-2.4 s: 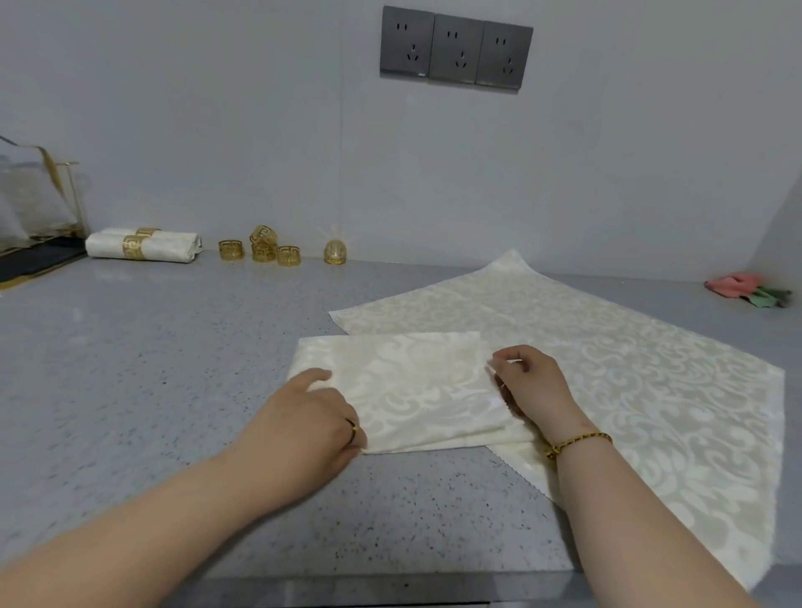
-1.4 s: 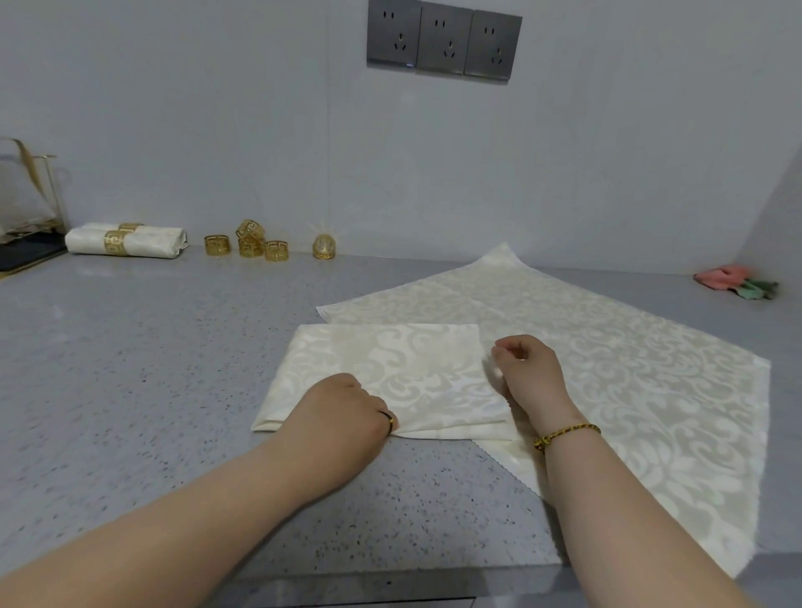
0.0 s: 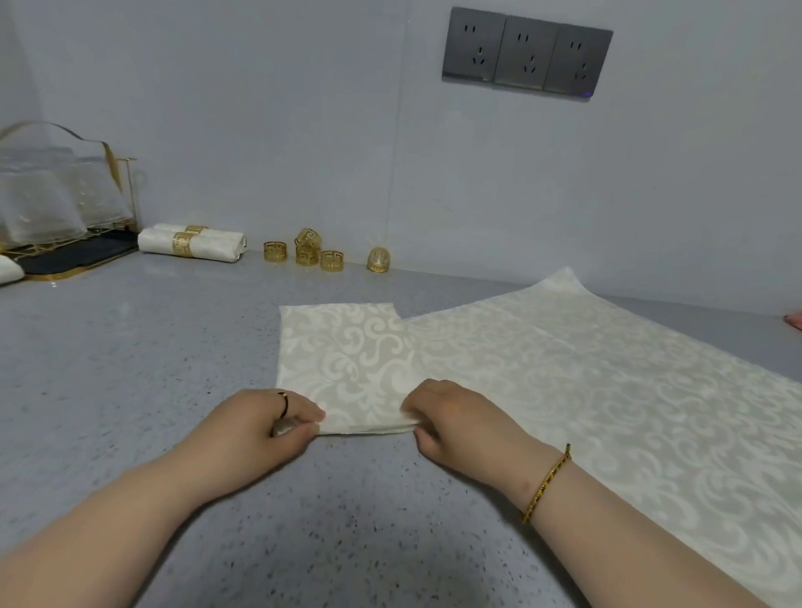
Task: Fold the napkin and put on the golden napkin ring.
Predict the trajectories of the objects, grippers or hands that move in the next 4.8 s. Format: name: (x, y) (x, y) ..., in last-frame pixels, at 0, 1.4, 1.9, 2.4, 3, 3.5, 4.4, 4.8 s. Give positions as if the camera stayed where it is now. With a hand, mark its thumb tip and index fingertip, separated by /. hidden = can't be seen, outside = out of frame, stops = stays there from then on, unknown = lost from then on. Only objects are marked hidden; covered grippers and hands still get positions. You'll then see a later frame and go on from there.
cream patterned napkin: (348, 370) (356, 373) (357, 373) (364, 361) (363, 375) (363, 369) (362, 382) (353, 380)
left hand: (322, 423)/(329, 426) (298, 383)/(278, 384) (278, 435)/(286, 434) (315, 399)/(305, 400) (317, 370)/(300, 373) (316, 440)/(321, 385) (319, 370)/(321, 366) (327, 407)/(331, 359)
right hand: (416, 414)/(401, 400) (413, 390)/(428, 374) (424, 416)/(404, 386) (434, 389)/(422, 393) (427, 381)/(441, 364) (427, 406)/(415, 364) (430, 383)/(428, 383) (419, 414)/(405, 374)

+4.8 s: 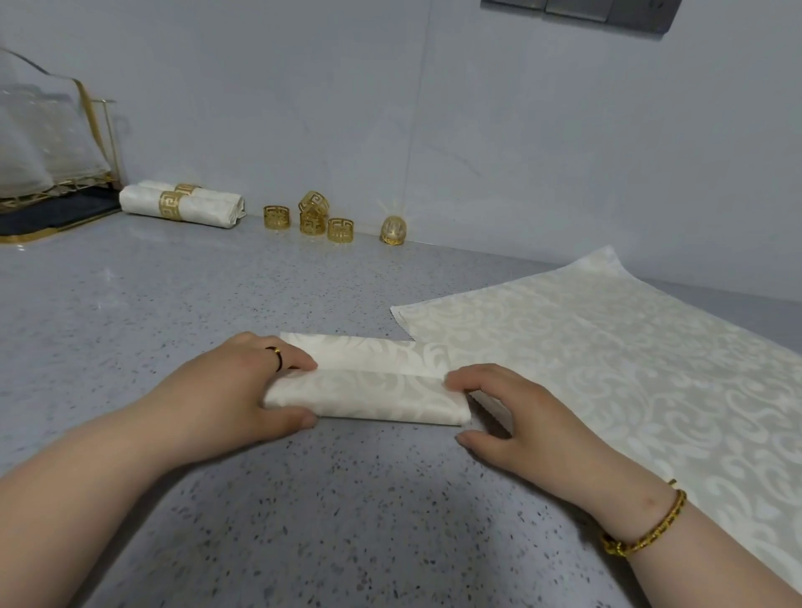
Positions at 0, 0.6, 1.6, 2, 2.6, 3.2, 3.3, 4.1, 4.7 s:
cream patterned napkin: (367, 381) (352, 404) (375, 411) (384, 416) (372, 422) (386, 417) (375, 391) (197, 345) (193, 337)
left hand: (334, 415)/(339, 353) (287, 412)/(324, 379) (366, 420)/(378, 410) (389, 433)/(388, 422) (431, 415)/(415, 405) (426, 397)/(425, 378) (404, 375)/(407, 354) (322, 294)/(332, 282) (305, 305)/(307, 311)
right hand: (448, 426)/(430, 375) (442, 398)/(428, 393) (437, 376)/(440, 390) (421, 427)/(418, 400) (435, 405)/(450, 395) (457, 368)/(456, 368) (471, 360)/(454, 352) (395, 251)/(397, 236) (383, 222)/(397, 220)

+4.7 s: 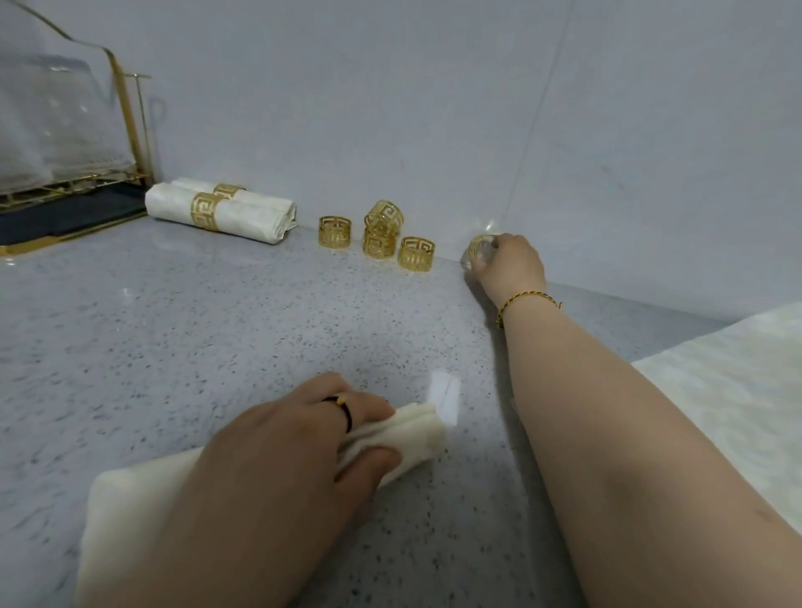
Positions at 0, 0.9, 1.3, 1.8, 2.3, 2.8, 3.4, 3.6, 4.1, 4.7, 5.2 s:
cream patterned napkin: (188, 483) (409, 580) outside outside (525, 600) outside outside outside outside (447, 561) (165, 233)
golden napkin ring: (479, 253) outside outside outside outside outside outside outside outside (499, 588) (179, 235)
left hand: (396, 424)/(389, 413) (505, 543)/(514, 490) outside/(568, 605) outside/(592, 477) outside/(546, 522) outside/(526, 489) outside/(501, 539) outside/(476, 540) outside/(443, 446) (24, 395)/(76, 376) (42, 334)/(54, 336)
right hand: (479, 247)/(495, 243) outside/(626, 554) outside/(592, 499) outside/(568, 602) (650, 546)/(665, 594) outside/(548, 518) outside/(512, 536) outside/(531, 542) outside/(634, 477) outside/(462, 494) (187, 242)/(206, 219)

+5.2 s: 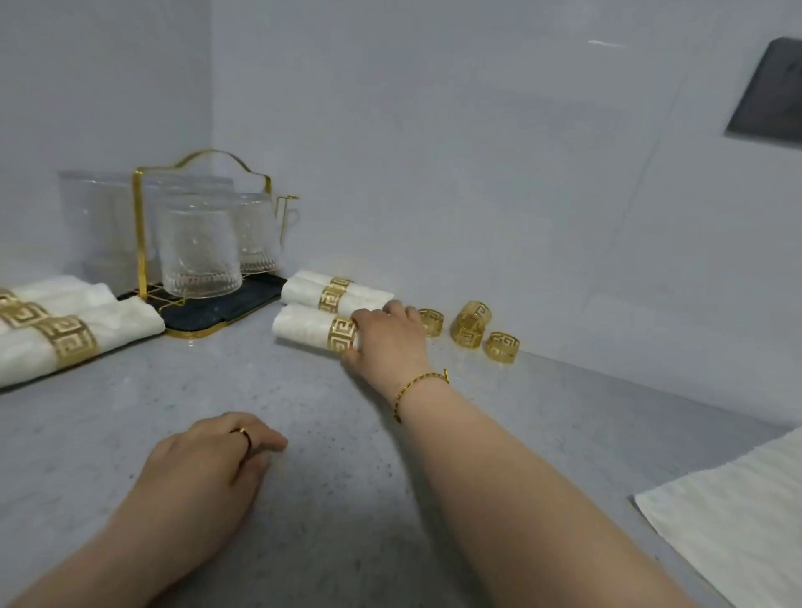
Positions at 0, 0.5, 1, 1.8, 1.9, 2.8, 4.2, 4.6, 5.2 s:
cream patterned napkin: (328, 330) (305, 304) (309, 306) (324, 312) stops
golden napkin ring: (342, 333) (316, 307) (320, 309) stops
cream patterned napkin: (746, 514) (746, 514) (746, 514) (746, 514) (746, 514) outside outside outside outside
left hand: (282, 419)/(303, 424) (269, 458)/(312, 449) (251, 473)/(284, 459) (292, 441)/(293, 428) (292, 444)/(288, 441) outside outside outside outside
right hand: (347, 339)/(356, 318) (322, 313)/(328, 291) (321, 320)/(337, 284) (532, 469)/(534, 418) (634, 562)/(628, 482) outside outside outside unknown

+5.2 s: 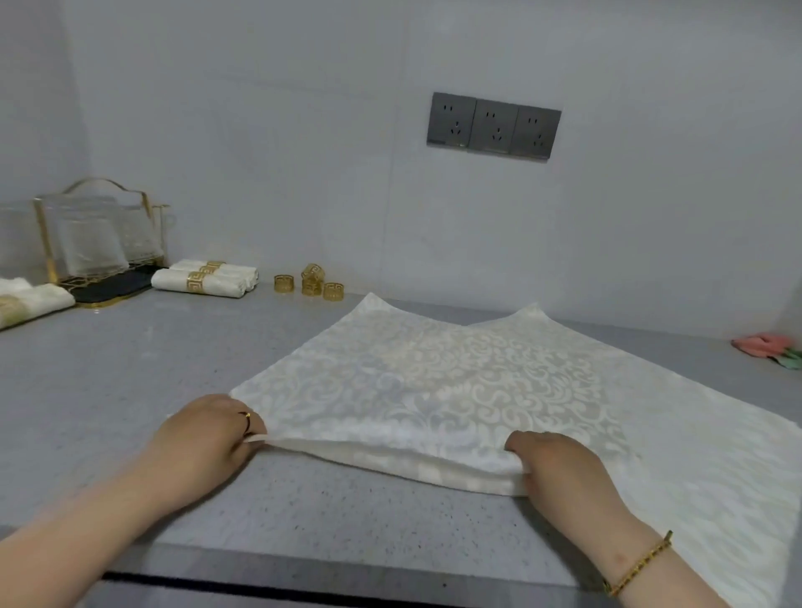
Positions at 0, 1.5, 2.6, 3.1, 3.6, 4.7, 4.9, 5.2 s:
cream patterned napkin: (439, 395) (409, 406) (413, 404) (405, 400) (399, 396) (370, 407) (377, 398) (399, 404)
left hand: (239, 472)/(249, 467) (347, 412)/(349, 381) (268, 353)/(279, 362) (444, 436)/(434, 391) (443, 451)/(431, 402) (438, 452)/(411, 392) (436, 442)/(410, 383) (370, 369)/(351, 312)
right hand: (528, 479)/(506, 459) (542, 399)/(540, 404) (563, 399)/(561, 413) (555, 394)/(544, 398) (544, 400)/(557, 382) (452, 335)/(446, 332) (455, 325)/(454, 327) (467, 339)/(469, 340)

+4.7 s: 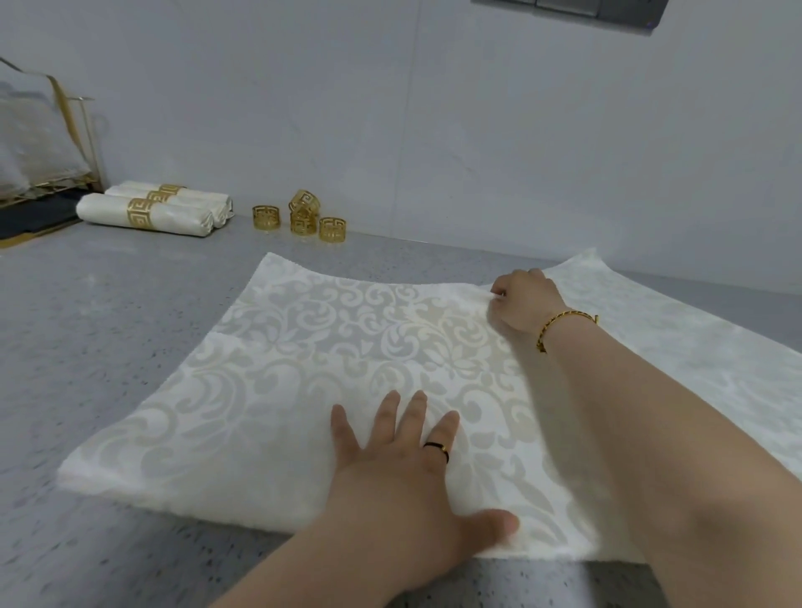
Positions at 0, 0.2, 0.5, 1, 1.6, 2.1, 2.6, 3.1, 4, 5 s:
cream patterned napkin: (382, 382) (394, 377) (432, 402) (459, 454) (452, 468) (431, 478) (476, 451) (484, 443) (490, 444) (448, 566)
left hand: (508, 504)/(455, 392) (510, 495)/(456, 381) (401, 375)/(366, 274) (248, 447)/(284, 397) (201, 444)/(239, 413) (222, 443)/(214, 475) (278, 430)/(285, 380) (285, 382)/(264, 332) (150, 445)/(117, 467) (517, 450)/(495, 416)
right hand: (500, 297)/(490, 291) (512, 285)/(509, 287) (550, 315)/(552, 315) (584, 540)/(577, 545) (618, 557)/(599, 554) (400, 383)/(406, 358) (330, 425)/(360, 362) (331, 428)/(360, 364) (326, 442)/(354, 367) (408, 334)/(400, 369)

